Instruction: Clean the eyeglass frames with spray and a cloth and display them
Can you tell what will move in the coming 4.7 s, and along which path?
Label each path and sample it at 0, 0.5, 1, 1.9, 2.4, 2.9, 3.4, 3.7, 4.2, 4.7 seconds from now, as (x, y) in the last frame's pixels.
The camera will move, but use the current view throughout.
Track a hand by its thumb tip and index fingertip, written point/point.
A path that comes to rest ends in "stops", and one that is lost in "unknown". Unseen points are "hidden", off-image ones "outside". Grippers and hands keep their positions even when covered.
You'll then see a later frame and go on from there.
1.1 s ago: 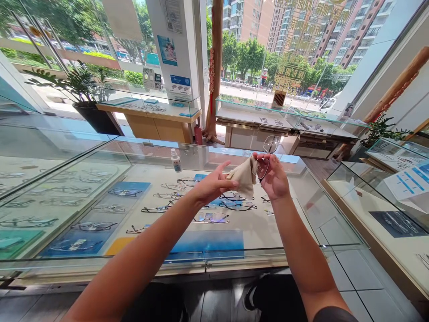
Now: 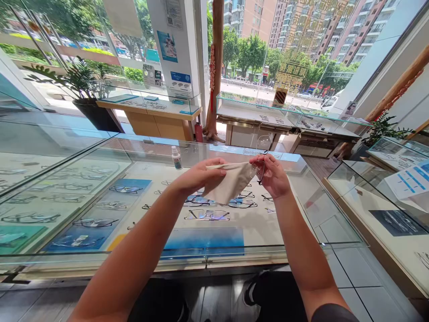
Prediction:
beige cleaning cloth: (230, 181) (225, 169) (225, 163) (231, 169) stops
thin dark-framed eyeglasses: (263, 156) (263, 155) (239, 168) (236, 173) (235, 173) (234, 174) (232, 174) (237, 171) (235, 175) (232, 174)
left hand: (228, 171)/(226, 172) (221, 154)/(222, 158) (224, 154)/(214, 160) (234, 165)/(234, 162) (236, 172)/(237, 165) (228, 162)/(231, 172) (231, 161)/(230, 172) (231, 168)/(232, 169) (230, 161)/(230, 172) (235, 166)/(232, 171)
right hand: (265, 157)/(261, 160) (265, 156)/(262, 161) (236, 171)/(233, 177) (233, 176)/(231, 181) (235, 177)/(231, 178) (234, 176)/(232, 180) (233, 178)/(230, 185) (238, 173)/(235, 179) (234, 176)/(234, 183) (233, 177)/(232, 186)

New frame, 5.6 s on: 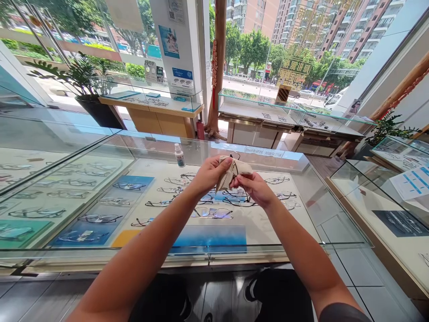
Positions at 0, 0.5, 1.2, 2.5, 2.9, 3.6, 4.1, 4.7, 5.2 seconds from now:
beige cleaning cloth: (232, 172) (232, 172) (240, 182) (239, 179) (242, 176) (241, 179) (235, 178) (242, 179) (236, 181)
thin dark-framed eyeglasses: (237, 174) (235, 173) (257, 160) (252, 163) (254, 162) (254, 161) (247, 164) (249, 164) (243, 165)
left hand: (235, 160)/(234, 172) (238, 163)/(234, 171) (240, 166)/(244, 178) (250, 183)/(249, 178) (250, 182)/(248, 178) (249, 175)/(246, 175) (243, 166)/(241, 171) (246, 179)/(246, 176) (240, 165)/(243, 172)
right hand: (237, 176)/(236, 185) (235, 177)/(233, 185) (259, 159)/(253, 165) (252, 162)/(245, 166) (255, 160)/(247, 163) (255, 158)/(248, 161) (242, 168)/(238, 167) (251, 163)/(246, 164) (243, 169)/(239, 167)

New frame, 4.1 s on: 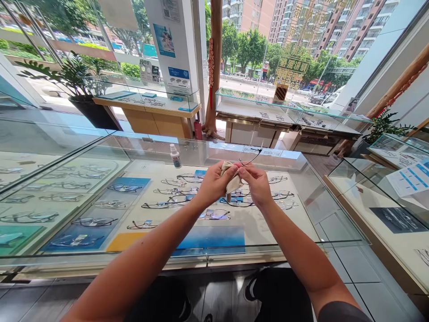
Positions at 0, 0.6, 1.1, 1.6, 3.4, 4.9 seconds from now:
beige cleaning cloth: (232, 179) (238, 179) (233, 181) (237, 178) (241, 179) hidden
thin dark-framed eyeglasses: (243, 165) (246, 165) (240, 166) (245, 163) (258, 161) (265, 153)
left hand: (239, 166)/(238, 171) (243, 179)/(243, 176) (237, 165)/(240, 172) (244, 180)/(241, 177) (250, 179)/(258, 172) unknown
right hand: (239, 169)/(235, 167) (247, 163)/(243, 164) (239, 170)/(236, 167) (244, 166)/(241, 166) (255, 161)/(253, 167) (265, 154)/(260, 157)

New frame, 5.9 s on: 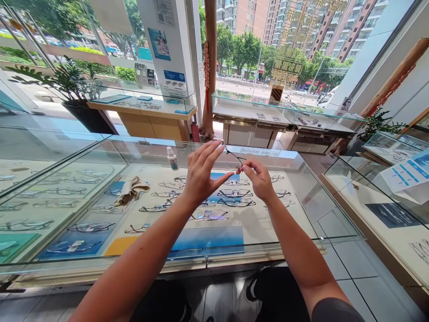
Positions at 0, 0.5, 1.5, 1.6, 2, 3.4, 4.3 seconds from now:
left hand: (233, 172)/(226, 147) (233, 174)/(225, 154) (225, 162)/(205, 149) (226, 162)/(205, 149) (225, 161)/(207, 148) (224, 161)/(212, 147) (224, 161)/(206, 148)
right hand: (243, 165)/(240, 173) (242, 169)/(240, 176) (243, 167)/(256, 154) (243, 166)/(256, 155) (244, 164)/(256, 155) (246, 165)/(257, 156) (245, 163)/(253, 151)

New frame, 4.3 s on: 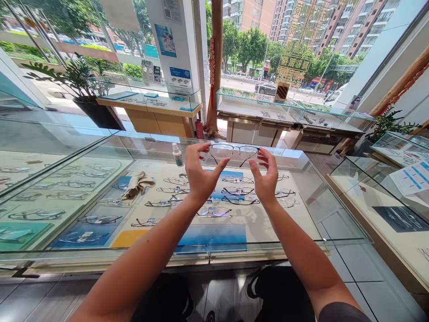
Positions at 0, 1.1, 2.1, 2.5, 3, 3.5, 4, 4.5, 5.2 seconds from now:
right hand: (251, 161)/(258, 149) (251, 160)/(258, 150) (252, 161)/(258, 150) (252, 161)/(261, 150) (250, 161)/(254, 152) (251, 163)/(258, 149) (260, 156)/(257, 149) stops

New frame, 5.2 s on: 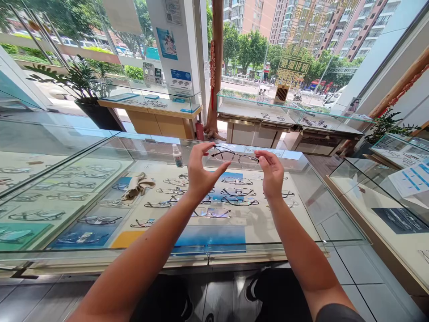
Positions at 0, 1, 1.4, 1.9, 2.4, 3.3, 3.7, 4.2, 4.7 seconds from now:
thin dark-framed eyeglasses: (235, 157) (235, 165) (238, 168) (234, 161) (234, 163) (296, 168) (293, 168) (289, 165) (277, 171)
left hand: (231, 162)/(217, 145) (237, 174)/(231, 151) (237, 176)/(232, 151) (238, 170)/(235, 174) (237, 167)/(233, 168) (279, 181)/(277, 180) (275, 184)/(274, 182) (272, 179)/(270, 176) (268, 172)/(267, 171)
right hand: (259, 158)/(256, 154) (242, 169)/(241, 172) (242, 172)/(239, 172) (239, 167)/(236, 169) (237, 171)/(232, 170) (312, 154)/(317, 167) (309, 153)/(315, 167) (306, 153)/(313, 167) (285, 165)/(292, 172)

